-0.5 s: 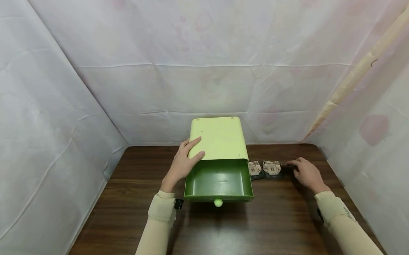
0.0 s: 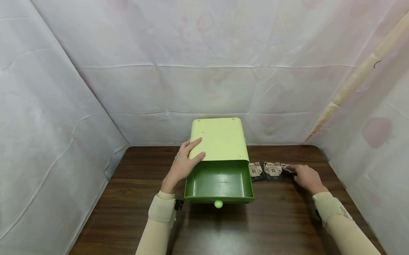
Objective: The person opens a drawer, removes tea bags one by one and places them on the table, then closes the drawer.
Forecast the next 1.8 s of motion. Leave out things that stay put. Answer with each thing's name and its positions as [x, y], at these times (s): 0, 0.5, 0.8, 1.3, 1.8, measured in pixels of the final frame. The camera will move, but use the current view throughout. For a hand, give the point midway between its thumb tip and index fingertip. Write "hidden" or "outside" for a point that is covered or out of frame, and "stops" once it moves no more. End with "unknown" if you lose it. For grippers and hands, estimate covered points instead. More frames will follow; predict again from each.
right hand: [293, 172] [290, 175] [290, 175] [290, 167] [279, 170]

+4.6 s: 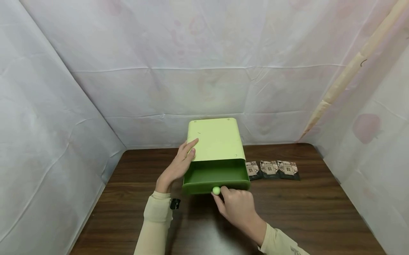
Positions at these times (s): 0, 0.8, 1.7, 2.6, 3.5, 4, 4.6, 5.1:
green plastic drawer with round knob: [217, 176] [216, 168] stops
green plastic drawer with round knob: hidden [212, 186] [212, 186] [216, 181] [217, 189] [217, 193] stops
right hand: [218, 199] [217, 180] [217, 179] [216, 190] [216, 208] [216, 217] [213, 210] [212, 195]

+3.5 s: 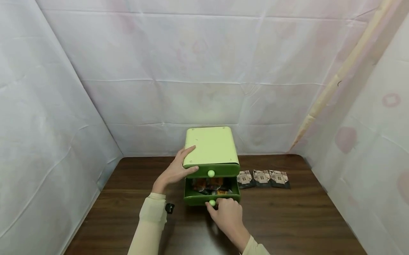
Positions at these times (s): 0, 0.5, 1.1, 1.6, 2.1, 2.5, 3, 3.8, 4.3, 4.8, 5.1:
black tea bag with orange label: [217, 183] [217, 183] [217, 183] [217, 183] [214, 186] stops
right hand: [211, 210] [211, 219] [209, 211] [208, 198] [211, 196] [213, 196] [214, 191] [213, 189] [213, 191] [217, 192] [215, 195]

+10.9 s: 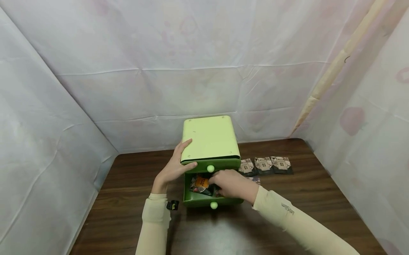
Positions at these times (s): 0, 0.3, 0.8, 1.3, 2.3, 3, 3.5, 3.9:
black tea bag with orange label: [202, 184] [200, 184] [199, 186] [199, 187] [198, 188] [209, 188] [229, 182] [238, 182]
right hand: [212, 191] [208, 191] [201, 190] [199, 192] [194, 192] [204, 192] [221, 183] [228, 183]

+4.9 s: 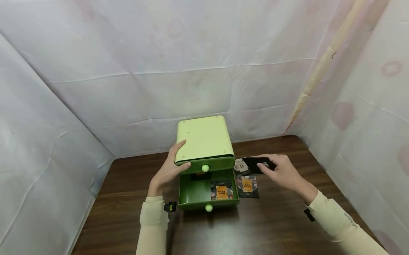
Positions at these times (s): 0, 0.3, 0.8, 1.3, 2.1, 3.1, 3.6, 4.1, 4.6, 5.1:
black tea bag with orange label: [259, 165] [264, 166] [266, 171] [266, 180] stops
right hand: [256, 164] [264, 166] [265, 172] [263, 181] [260, 190] [263, 192] [259, 194] [244, 196] [206, 208] [200, 199]

